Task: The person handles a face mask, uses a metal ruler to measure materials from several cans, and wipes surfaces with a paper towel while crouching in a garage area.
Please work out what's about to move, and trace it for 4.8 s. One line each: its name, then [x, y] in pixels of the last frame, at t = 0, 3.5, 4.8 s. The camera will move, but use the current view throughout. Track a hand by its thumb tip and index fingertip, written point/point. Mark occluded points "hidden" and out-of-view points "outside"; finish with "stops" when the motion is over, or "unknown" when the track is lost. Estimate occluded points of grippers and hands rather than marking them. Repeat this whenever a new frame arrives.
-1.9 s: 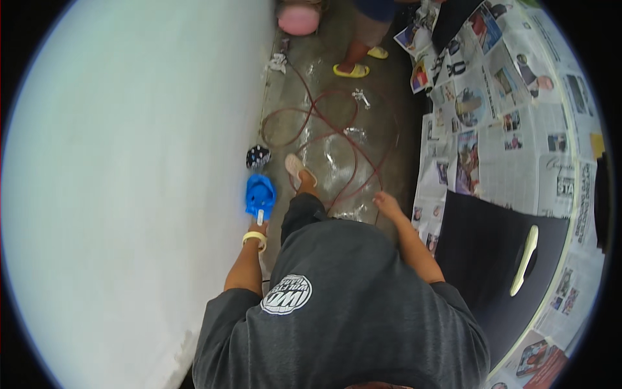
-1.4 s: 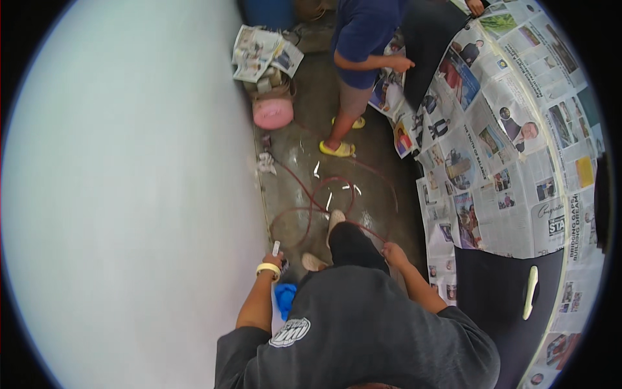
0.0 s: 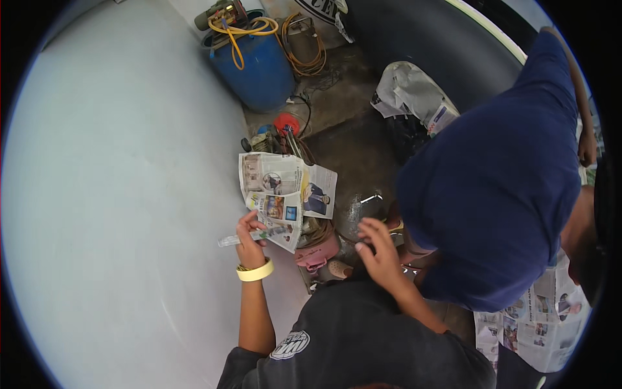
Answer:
metal ruler: [243, 238] hidden [219, 200]
masking tape roll: [255, 270] hidden [260, 220]
red plastic bag: [287, 124] [267, 97] [221, 151]
left hand: [239, 226]/[255, 215] [162, 142]/[146, 144] [226, 179]/[211, 203]
right hand: [361, 247]/[361, 227] [282, 86]/[278, 84] [264, 113]/[251, 122]

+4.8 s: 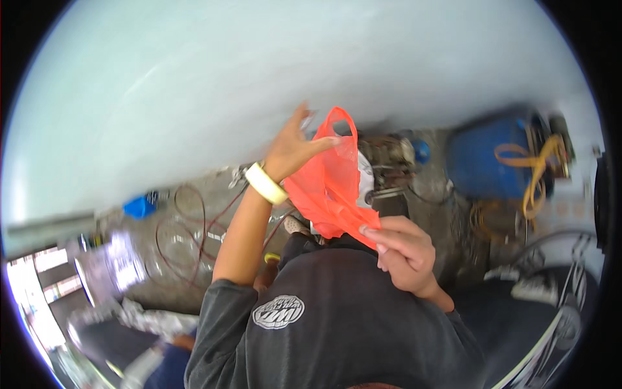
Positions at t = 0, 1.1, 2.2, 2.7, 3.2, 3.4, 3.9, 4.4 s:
metal ruler: [307, 124] [202, 291] [242, 310] [201, 254] [134, 233] [118, 232] [105, 237] [85, 227]
masking tape roll: [266, 184] [236, 293] [298, 263] [219, 290] [171, 335] stops
red plastic bag: [328, 185] [230, 263] [244, 306] [220, 290] [156, 272] [143, 267] [132, 244] [98, 245]
left hand: [332, 140]/[309, 109] [175, 283]/[188, 264] [285, 301]/[289, 290] [204, 316]/[203, 312] [176, 316]/[174, 316] [182, 280]/[175, 279] [149, 235]/[166, 244] [111, 270]/[113, 267]
right hand: [385, 246]/[371, 232] [253, 261]/[237, 249] [251, 308]/[255, 304] [207, 266]/[213, 268] [138, 243]/[143, 247] [121, 242]/[123, 241] [105, 246]/[105, 232] [87, 231]/[91, 232]

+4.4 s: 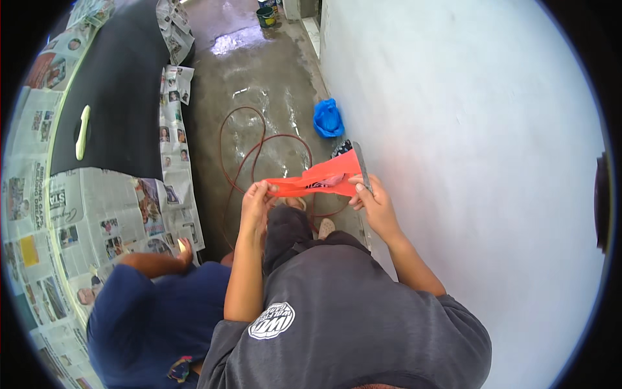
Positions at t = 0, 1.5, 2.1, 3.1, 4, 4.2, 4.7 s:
metal ruler: [363, 170] [192, 2] outside outside outside outside hidden
red plastic bag: [319, 179] outside outside outside outside outside outside
left hand: [266, 184]/[271, 187] outside outside outside outside outside outside
right hand: [359, 185]/[351, 182] [209, 2]/[205, 6] outside outside outside outside outside

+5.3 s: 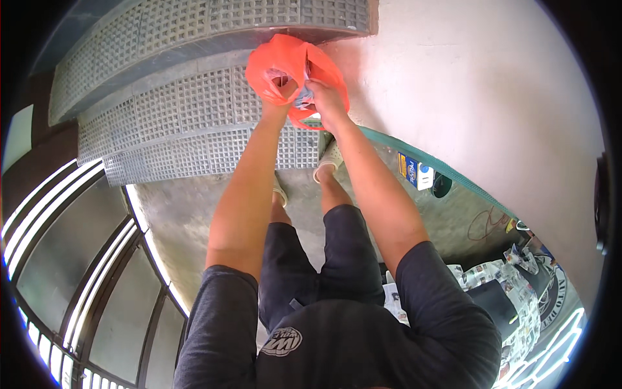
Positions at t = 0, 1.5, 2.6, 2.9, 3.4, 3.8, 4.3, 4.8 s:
metal ruler: hidden hidden hidden [297, 174] [327, 287] [339, 325] [359, 359] [355, 368]
red plastic bag: [294, 78] [289, 79] [281, 71] [296, 71] stops
light blue face mask: [304, 97] [293, 104] [337, 121] [361, 200] [318, 315] [331, 333] [350, 369] [352, 372]
left hand: [298, 79]/[297, 77] [295, 88]/[290, 86] [293, 77]/[288, 72] [307, 186]/[315, 191] [330, 309]/[329, 295] [342, 336]/[335, 327] [351, 365]/[352, 360] [343, 373]/[343, 370]
right hand: [308, 81]/[300, 81] [293, 103]/[296, 107] [378, 139]/[368, 131] [392, 222]/[387, 214] [356, 312]/[353, 300] [352, 346]/[354, 342] [355, 376]/[358, 371] [348, 375]/[351, 374]

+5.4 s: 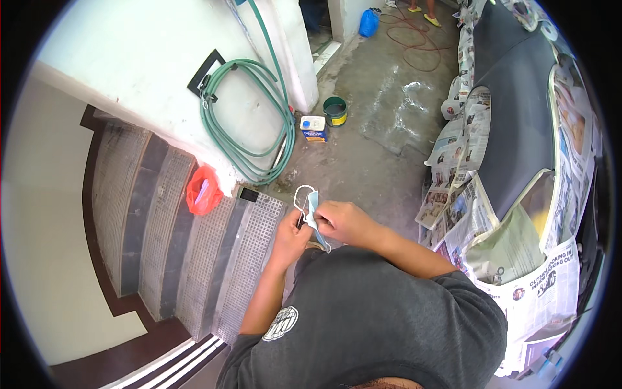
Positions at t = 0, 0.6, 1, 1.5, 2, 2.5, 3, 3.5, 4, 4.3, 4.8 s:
metal ruler: [303, 211] [303, 214] [299, 214] [296, 219] [290, 217] [299, 215] [305, 213] [291, 216] [277, 207] [262, 201] [313, 220]
light blue face mask: [315, 217] [317, 214] [320, 216] [310, 218] [308, 214] [311, 215] [315, 215] [308, 213] [317, 213] [316, 222] [310, 249]
left hand: [311, 223]/[312, 218] [312, 226]/[313, 222] [314, 227]/[315, 222] [307, 231]/[308, 227] [304, 226]/[306, 220] [307, 225]/[306, 223] [310, 221]/[308, 216] [305, 222]/[307, 214] [280, 205]/[295, 203] [287, 204]/[289, 204] [314, 230]/[307, 229]
right hand: [321, 222]/[324, 219] [327, 223]/[326, 220] [328, 225]/[330, 220] [321, 228]/[322, 224] [321, 223]/[321, 218] [322, 222]/[321, 217] [323, 221]/[324, 215] [321, 219]/[320, 210] [318, 204]/[316, 200] [324, 201]/[321, 196] [317, 229]/[323, 222]

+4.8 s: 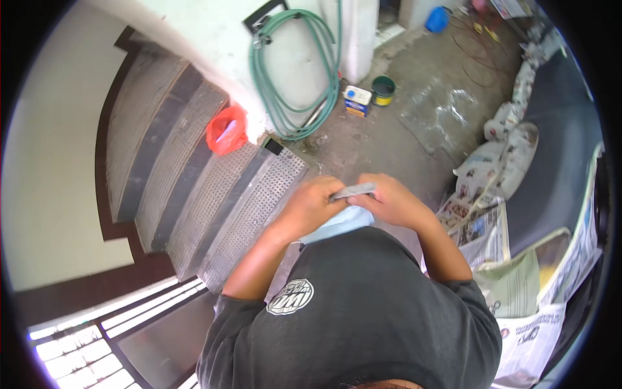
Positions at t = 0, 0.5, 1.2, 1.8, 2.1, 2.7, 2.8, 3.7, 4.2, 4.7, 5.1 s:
metal ruler: [350, 192] [344, 206] [342, 222] [363, 223] [364, 175] [368, 186] [368, 184] [367, 208] [361, 228] [361, 213] [360, 221]
light blue face mask: [338, 221] [354, 229] [360, 251] [378, 248] [373, 218] [345, 228] [356, 217] [358, 235] [384, 245] [354, 243] [372, 246]
left hand: [348, 202]/[340, 198] [354, 212]/[346, 214] [357, 257]/[356, 247] [379, 236]/[375, 227] [379, 208]/[380, 197] [369, 204]/[362, 200] [371, 198]/[365, 197] [370, 225]/[370, 217] [384, 232]/[379, 226] [361, 228]/[363, 221] [379, 228]/[381, 223]
right hand: [352, 202]/[359, 196] [355, 197]/[358, 210] [361, 247]/[369, 245] [384, 213]/[382, 219] [395, 173]/[393, 187] [371, 193]/[381, 190] [373, 187]/[384, 187] [364, 217]/[372, 217] [388, 206]/[378, 218] [368, 226]/[375, 222] [380, 209]/[370, 226]

